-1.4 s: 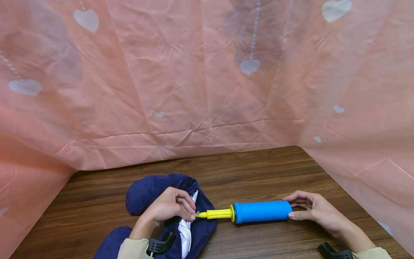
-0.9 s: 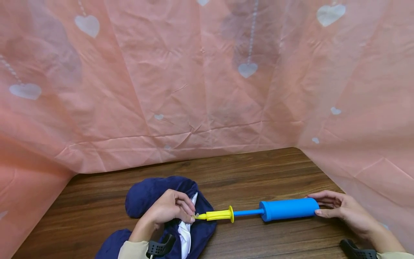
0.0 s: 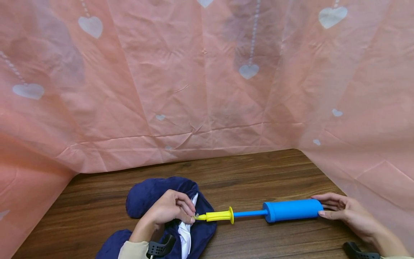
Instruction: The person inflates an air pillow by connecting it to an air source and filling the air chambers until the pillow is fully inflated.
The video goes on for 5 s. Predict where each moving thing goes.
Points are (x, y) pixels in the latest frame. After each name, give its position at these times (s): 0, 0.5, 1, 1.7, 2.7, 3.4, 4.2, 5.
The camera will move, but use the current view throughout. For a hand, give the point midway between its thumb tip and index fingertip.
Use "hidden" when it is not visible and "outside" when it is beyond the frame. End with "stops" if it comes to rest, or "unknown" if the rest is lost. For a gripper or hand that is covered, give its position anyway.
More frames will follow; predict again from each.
blue and yellow hand pump: (282, 211) (268, 212) (250, 215) (271, 213) (293, 212) (286, 212) (256, 215) (274, 213)
right hand: (319, 204) (305, 206) (288, 209) (308, 207) (331, 205) (323, 205) (294, 209) (311, 206)

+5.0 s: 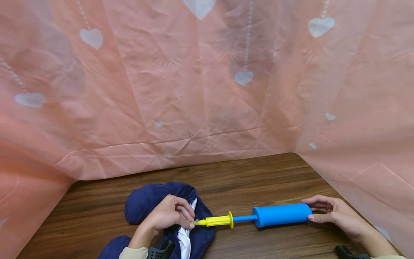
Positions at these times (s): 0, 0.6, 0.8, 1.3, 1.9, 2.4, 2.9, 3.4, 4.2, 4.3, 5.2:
blue and yellow hand pump: (272, 216) (292, 214) (291, 214) (273, 216) (250, 220) (257, 219) (284, 215) (286, 215) (250, 220) (250, 220) (280, 216)
right hand: (309, 208) (328, 207) (327, 207) (310, 209) (288, 214) (294, 212) (320, 209) (322, 209) (286, 214) (286, 214) (316, 208)

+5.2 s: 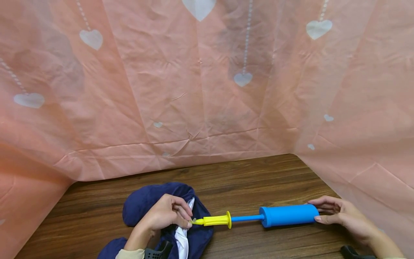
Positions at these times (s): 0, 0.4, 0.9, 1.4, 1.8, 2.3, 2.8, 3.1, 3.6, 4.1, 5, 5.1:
blue and yellow hand pump: (279, 217) (284, 216) (264, 217) (247, 219) (253, 218) (281, 215) (276, 214) (264, 216) (247, 219) (254, 218) (285, 215) (283, 215)
right hand: (315, 209) (320, 209) (300, 211) (282, 214) (291, 212) (317, 209) (313, 209) (300, 211) (283, 215) (291, 211) (321, 209) (318, 209)

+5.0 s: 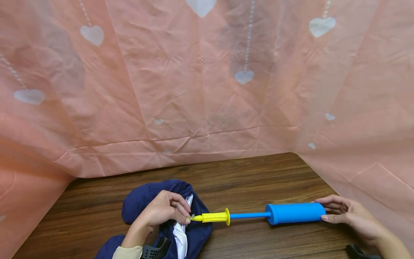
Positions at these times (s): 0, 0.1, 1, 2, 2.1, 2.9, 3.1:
blue and yellow hand pump: (285, 214) (282, 213) (247, 216) (274, 213) (277, 213) stops
right hand: (321, 209) (318, 209) (283, 211) (311, 206) stops

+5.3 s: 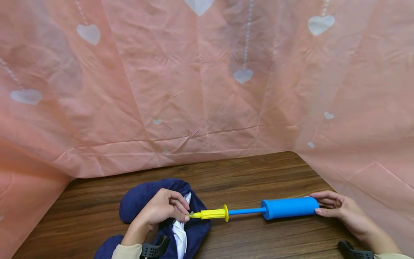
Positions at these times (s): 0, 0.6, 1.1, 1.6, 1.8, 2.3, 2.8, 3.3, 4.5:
blue and yellow hand pump: (279, 209) (278, 209) (254, 212) (243, 213) (245, 213) (258, 211) (272, 210) (271, 209) (245, 214)
right hand: (316, 202) (313, 203) (289, 205) (279, 207) (281, 207) (295, 204) (308, 204) (306, 203) (280, 207)

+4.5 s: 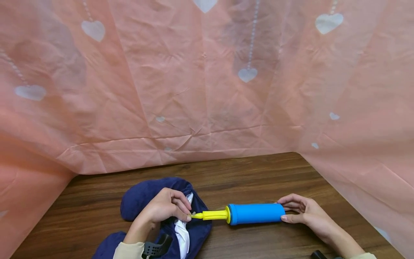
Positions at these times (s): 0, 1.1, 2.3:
blue and yellow hand pump: (246, 214) (278, 209) (255, 210)
right hand: (282, 208) (314, 202) (292, 205)

